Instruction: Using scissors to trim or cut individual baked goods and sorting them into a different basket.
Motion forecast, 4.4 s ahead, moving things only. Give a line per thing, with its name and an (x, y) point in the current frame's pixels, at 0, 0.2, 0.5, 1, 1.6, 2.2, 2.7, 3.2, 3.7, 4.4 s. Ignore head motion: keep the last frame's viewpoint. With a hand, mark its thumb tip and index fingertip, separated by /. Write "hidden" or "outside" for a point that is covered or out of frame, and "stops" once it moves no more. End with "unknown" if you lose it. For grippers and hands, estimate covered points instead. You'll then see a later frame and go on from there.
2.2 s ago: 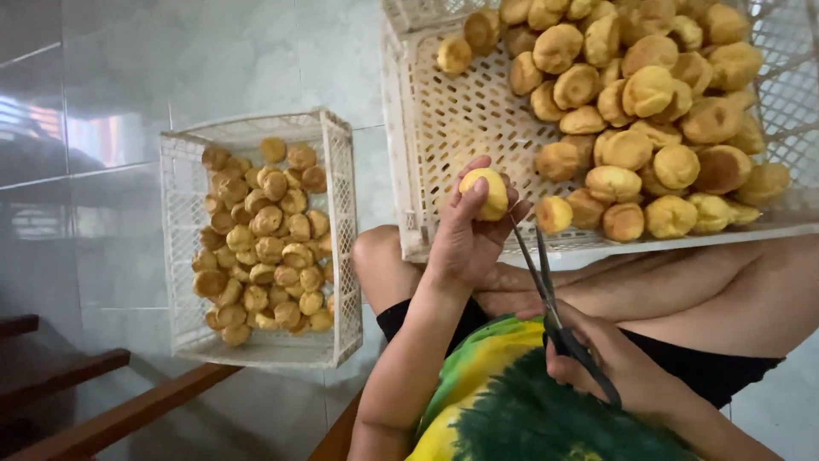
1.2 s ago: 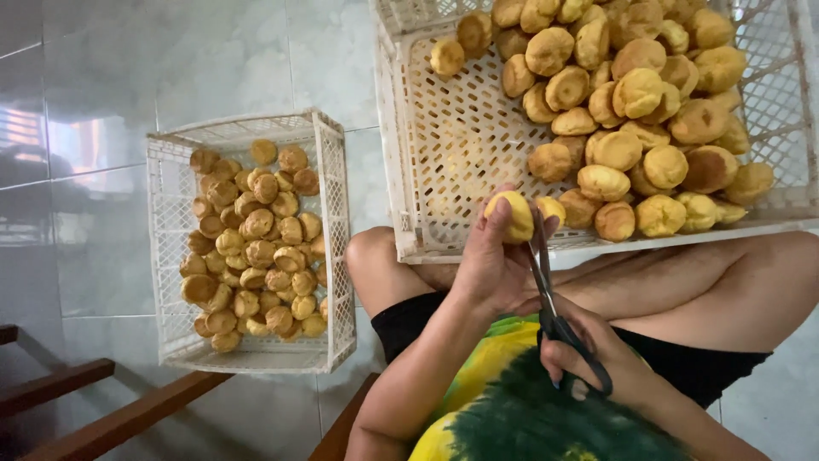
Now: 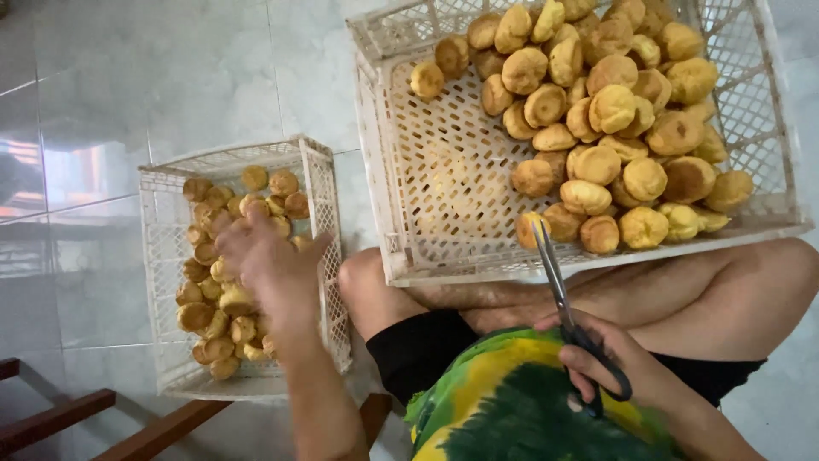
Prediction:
black-handled scissors: (569, 328) (555, 328) (588, 323) (537, 339) (540, 338) (536, 350) (547, 350) (584, 334) (572, 319) (644, 320)
round golden pastry: (427, 79) (427, 79) (438, 93) (449, 210) (500, 257) (478, 259) (358, 248) hidden hidden hidden
round golden pastry: (585, 196) (585, 196) (585, 196) (585, 196) (585, 196) (585, 196) (585, 196) (588, 189) (524, 308) hidden
left hand: (342, 231)/(266, 203) (431, 131)/(425, 72) (441, 107)/(425, 68) (451, 200)/(449, 170) (508, 251)/(503, 214) (496, 283)/(497, 227) (373, 281)/(365, 239) (598, 214)/(555, 170) (503, 223)/(512, 219) (566, 271)/(558, 249)
right hand: (559, 353)/(537, 331) (543, 363)/(528, 330) (570, 352)/(555, 321) (530, 375)/(499, 333) (530, 363)/(504, 323) (530, 376)/(505, 356) (547, 380)/(517, 362) (569, 364)/(548, 325) (552, 342)/(540, 313) (619, 347)/(609, 311)

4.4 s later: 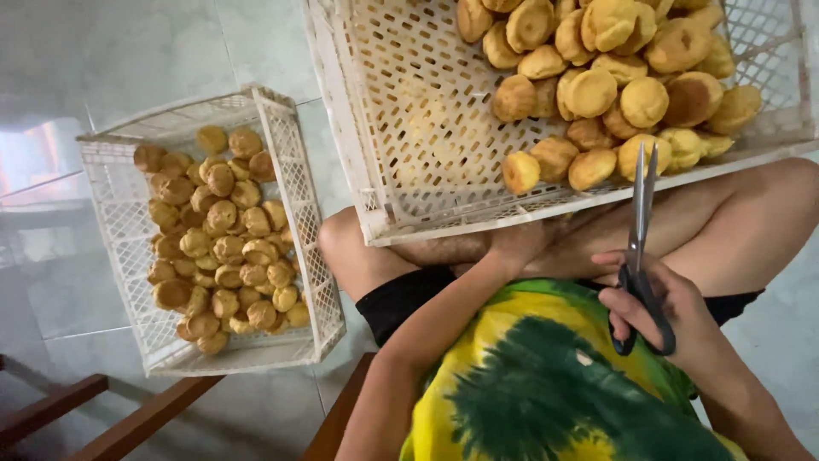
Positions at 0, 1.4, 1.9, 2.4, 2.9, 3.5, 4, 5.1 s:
black-handled scissors: (633, 266) (550, 295) (535, 299) (537, 288) (536, 287) (540, 293) (577, 266) (525, 279)
round golden pastry: hidden (474, 159) (448, 161) (475, 178) (483, 187) (472, 205) hidden hidden
round golden pastry: (591, 92) (591, 92) (591, 92) (591, 92) (591, 92) (591, 92) (591, 92) (442, 150)
left hand: (552, 221)/(543, 198) (454, 169)/(444, 137) (441, 162)/(439, 125) (474, 185)/(477, 155) (495, 205)/(482, 150) (483, 253)/(492, 173) (315, 206)/(227, 144) (450, 151)/(444, 116)
right hand: (608, 295)/(598, 260) (545, 340)/(510, 284) (531, 343)/(494, 293) (529, 324)/(498, 275) (527, 320)/(512, 296) (550, 327)/(511, 309) (587, 281)/(539, 273) (521, 319)/(490, 283)

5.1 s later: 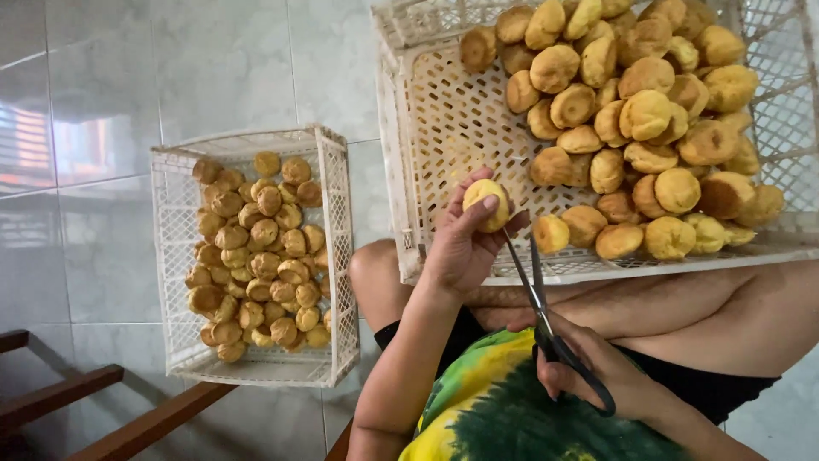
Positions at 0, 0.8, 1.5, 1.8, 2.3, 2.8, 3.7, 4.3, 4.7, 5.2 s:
black-handled scissors: (546, 330) (555, 325) (613, 315) (575, 331) (549, 363) (552, 346) (577, 325) (551, 354) (546, 366) (548, 368)
round golden pastry: (486, 205) (344, 219) hidden hidden hidden hidden hidden hidden hidden hidden
round golden pastry: (572, 105) (572, 105) (561, 96) (510, 190) (484, 232) (518, 270) hidden hidden hidden hidden
round golden pastry: (522, 91) (522, 91) (522, 91) (522, 91) (522, 91) (522, 91) (472, 99) (481, 235) (473, 255) (481, 263)
left hand: (488, 204)/(485, 173) (368, 233)/(354, 215) (538, 133)/(569, 105) (499, 216)/(505, 153) (482, 228)/(480, 189) (523, 286)/(517, 236) (473, 130)/(489, 96) (484, 234)/(470, 192) (469, 230)/(477, 199) (486, 242)/(489, 212)
right hand: (541, 367)/(511, 330) (555, 347)/(523, 331) (605, 329)/(573, 307) (575, 364)/(535, 318) (546, 405)/(511, 355) (551, 376)/(517, 344) (567, 355)/(543, 325) (549, 398)/(515, 347) (543, 413)/(510, 361) (547, 405)/(509, 360)

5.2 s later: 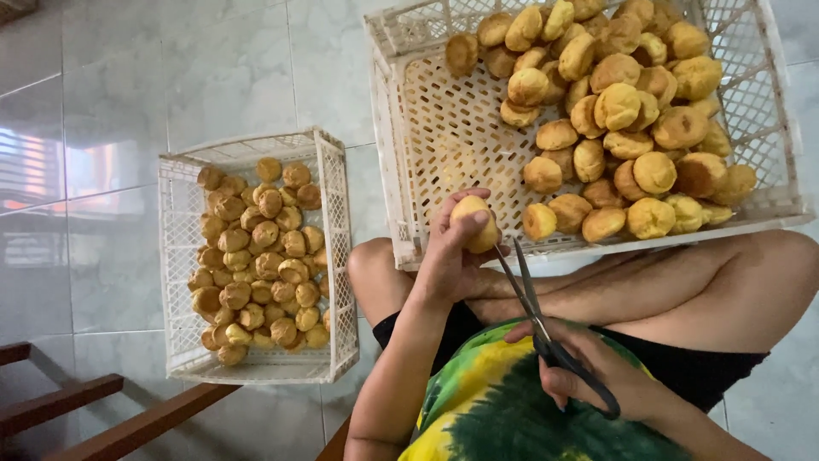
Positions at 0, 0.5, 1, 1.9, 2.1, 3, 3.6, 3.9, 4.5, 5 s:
black-handled scissors: (544, 338) (542, 322) (540, 318) (614, 307) (595, 307) (546, 328) (549, 325) (551, 324) (574, 300) (594, 305)
round golden pastry: (475, 224) (502, 229) (501, 234) hidden hidden hidden hidden hidden hidden hidden
round golden pastry: (557, 134) (557, 134) (557, 134) (561, 135) (543, 145) (484, 203) (496, 222) (508, 239) hidden hidden
round golden pastry: (527, 86) (527, 86) (527, 86) (527, 86) (527, 86) (527, 86) (527, 86) (527, 86) (527, 86) (511, 97)
left hand: (481, 219)/(484, 192) (515, 234)/(512, 203) (505, 276)/(521, 211) (559, 159)/(556, 131) (543, 168)/(530, 138) (502, 208)/(493, 174) (521, 250)/(507, 197) (525, 284)/(523, 216) (387, 177)/(319, 166) (528, 106)/(513, 86)
right hand: (543, 371)/(506, 334) (532, 342)/(513, 327) (554, 340)/(511, 336) (608, 318)/(575, 303) (586, 325)/(560, 305) (538, 362)/(514, 325) (537, 354)/(521, 330) (551, 347)/(520, 331) (569, 322)/(541, 309) (576, 328)/(558, 306)

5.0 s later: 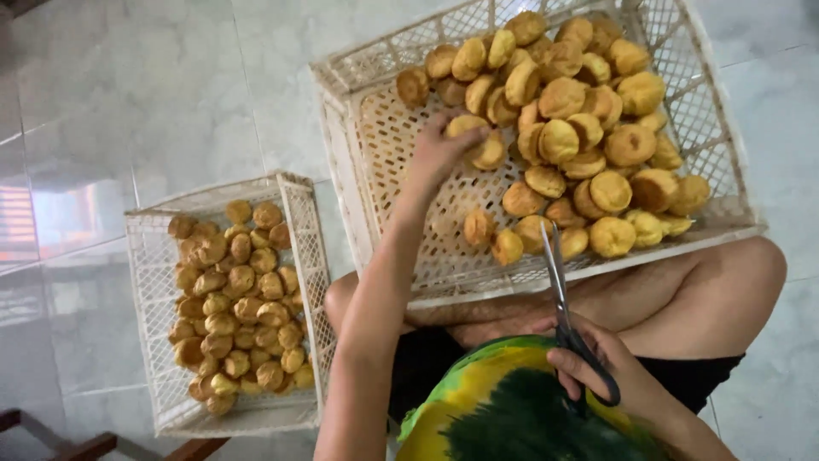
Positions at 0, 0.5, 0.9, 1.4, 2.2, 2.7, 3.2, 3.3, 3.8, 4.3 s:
black-handled scissors: (566, 329) (522, 349) (517, 357) (518, 360) (523, 356) (517, 359) (557, 327) (551, 329) (540, 335) (520, 355)
round golden pastry: (466, 131) (453, 223) (446, 230) (450, 243) (466, 261) (450, 274) hidden hidden hidden hidden
round golden pastry: (488, 151) (488, 151) (488, 151) (488, 151) (488, 151) (488, 151) (488, 151) (498, 149) (467, 199) (444, 239)
left hand: (482, 139)/(467, 119) (433, 215)/(440, 194) (437, 222)/(442, 196) (440, 234)/(449, 209) (481, 275)/(474, 234) (457, 313)/(472, 245) (419, 197)/(396, 163) (482, 167)/(503, 161) (448, 188)/(464, 164) (453, 224)/(455, 194)
right hand: (551, 354)/(532, 333) (514, 385)/(490, 346) (509, 397)/(489, 357) (509, 396)/(488, 356) (523, 383)/(497, 364) (516, 390)/(493, 376) (559, 344)/(527, 329) (549, 349)/(521, 331) (531, 361)/(504, 333) (518, 388)/(486, 351)

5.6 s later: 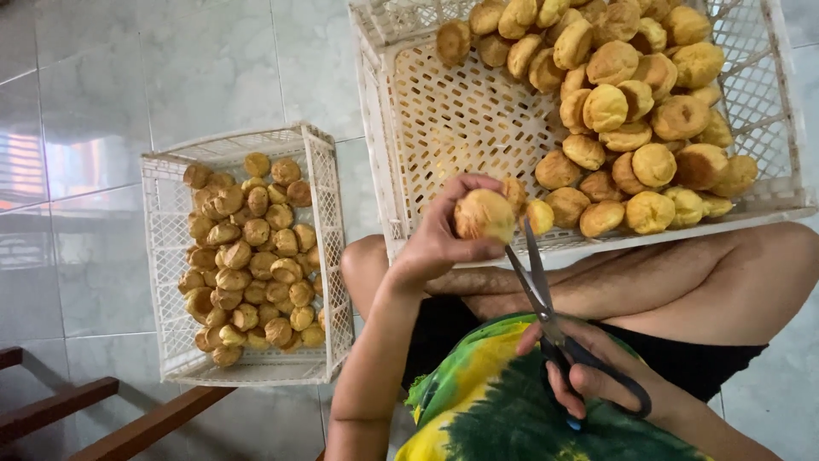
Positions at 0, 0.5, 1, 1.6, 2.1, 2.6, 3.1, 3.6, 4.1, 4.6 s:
black-handled scissors: (552, 333) (547, 336) (588, 296) (551, 321) (549, 327) (548, 329) (545, 327) (544, 331) (592, 308) (608, 311)
round golden pastry: (485, 218) (474, 247) hidden hidden hidden hidden hidden hidden hidden hidden
round golden pastry: (512, 195) (512, 195) (512, 195) (491, 190) (485, 196) (502, 215) (493, 222) (494, 244) hidden hidden
round golden pastry: (584, 151) (584, 151) (584, 151) (584, 151) (584, 151) (584, 151) (584, 151) (584, 151) (584, 151) (560, 148)
left hand: (499, 257)/(498, 192) (469, 288)/(494, 224) (432, 211)/(423, 188) (492, 193)/(495, 159) (485, 195)/(488, 164) (504, 217)/(504, 182) (503, 244)/(503, 195) (497, 283)/(514, 214) (349, 206)/(303, 179) (567, 176)/(540, 146)
right hand: (575, 366)/(519, 346) (559, 362)/(522, 357) (591, 317)/(553, 302) (546, 349)/(515, 312) (543, 362)/(512, 324) (543, 353)/(510, 321) (539, 356)/(514, 332) (548, 361)/(514, 344) (594, 326)/(554, 311) (595, 331)/(569, 312)

